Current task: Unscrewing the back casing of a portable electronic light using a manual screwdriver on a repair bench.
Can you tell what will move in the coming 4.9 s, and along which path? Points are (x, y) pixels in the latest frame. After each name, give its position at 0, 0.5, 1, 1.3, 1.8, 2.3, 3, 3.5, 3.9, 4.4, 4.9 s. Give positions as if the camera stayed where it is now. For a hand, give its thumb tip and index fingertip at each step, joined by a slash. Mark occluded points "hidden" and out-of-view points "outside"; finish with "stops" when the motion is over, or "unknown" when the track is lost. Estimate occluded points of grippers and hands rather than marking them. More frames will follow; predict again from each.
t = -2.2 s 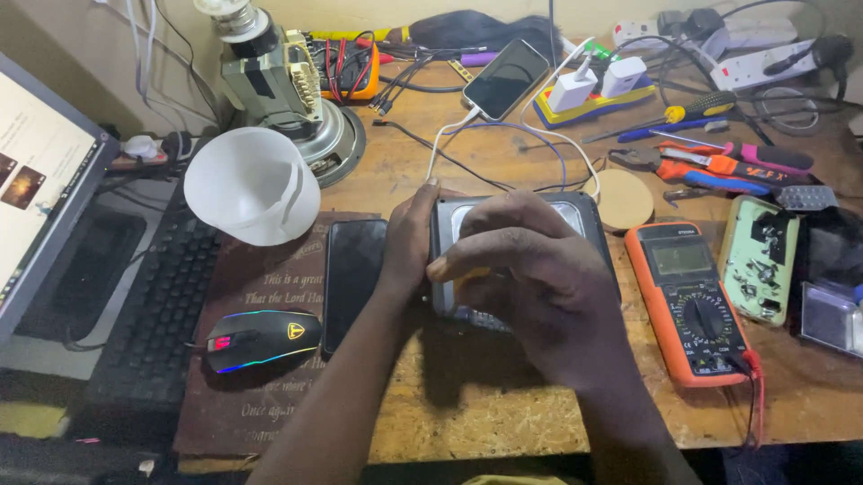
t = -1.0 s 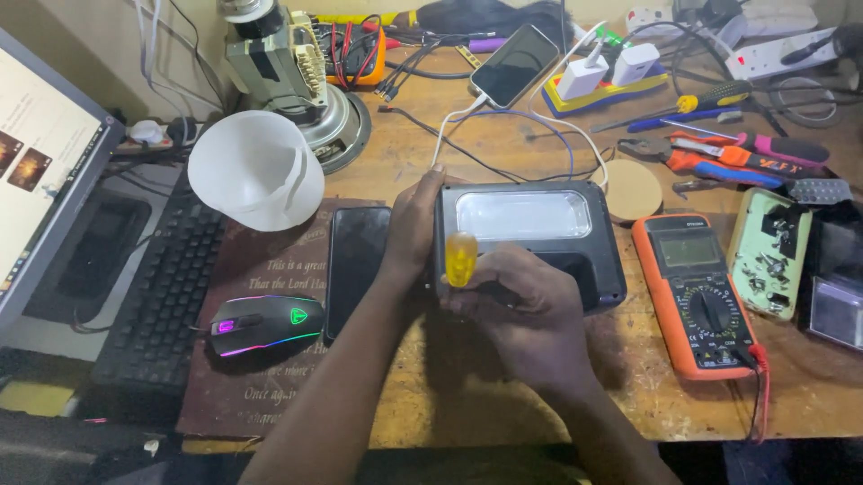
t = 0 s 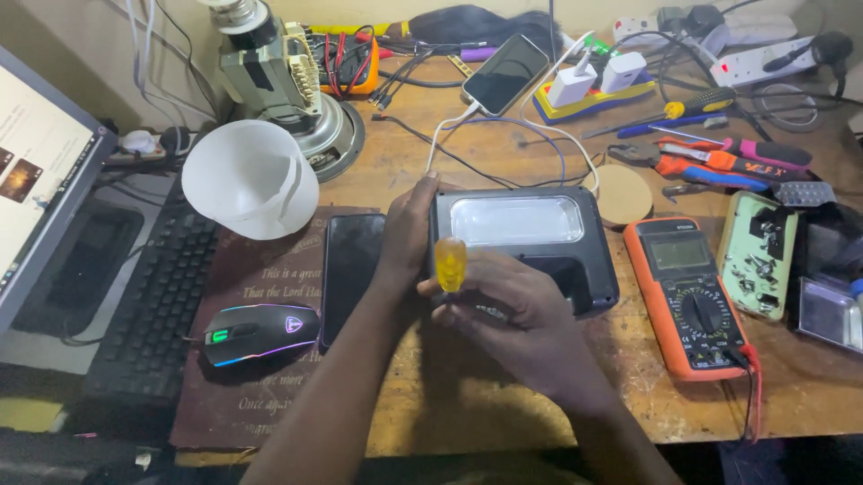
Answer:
yellow-handled screwdriver: (450, 271) (463, 273) (454, 277) (461, 268) (452, 277) (464, 261) (504, 241) (575, 244) (576, 273) stops
right hand: (440, 312)/(422, 286) (445, 305)/(437, 286) (453, 312)/(435, 282) (446, 305)/(433, 283) (440, 314)/(421, 293) (446, 304)/(430, 283) (473, 286)/(458, 258) (540, 280)/(528, 258) (538, 303)/(535, 281) (551, 301)/(533, 286) (542, 311)/(531, 292)

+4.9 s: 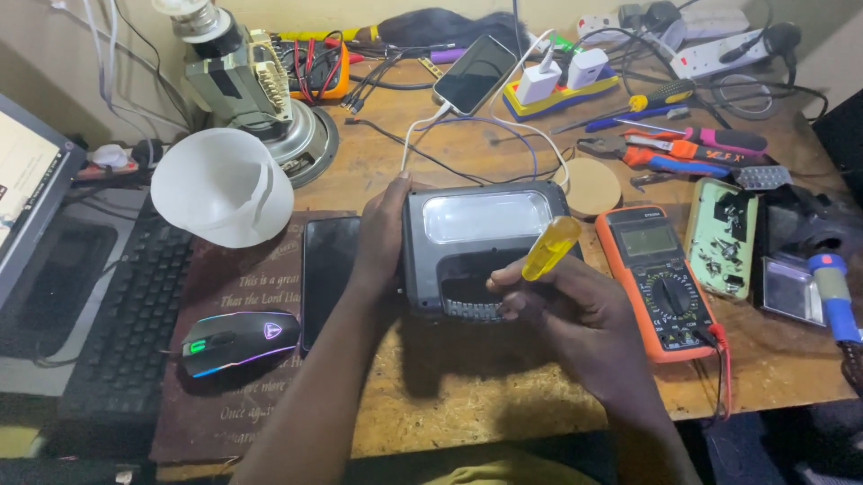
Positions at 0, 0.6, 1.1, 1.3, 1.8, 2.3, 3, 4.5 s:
yellow-handled screwdriver: (543, 259) (534, 262) (551, 272) (538, 264) (540, 273) (540, 267) (548, 256) (597, 129)
left hand: (402, 173)/(434, 197) (404, 172)/(439, 195) (401, 174)/(426, 203) (403, 173)/(420, 207) (403, 173)/(435, 197) (400, 172)/(435, 200) (402, 174)/(437, 196) (426, 187)/(439, 182)
right hand: (509, 299)/(498, 281) (515, 311)/(507, 288) (509, 308)/(507, 285) (512, 305)/(501, 281) (517, 310)/(505, 291) (503, 303)/(497, 286) (513, 298)/(503, 279) (536, 177)/(533, 163)

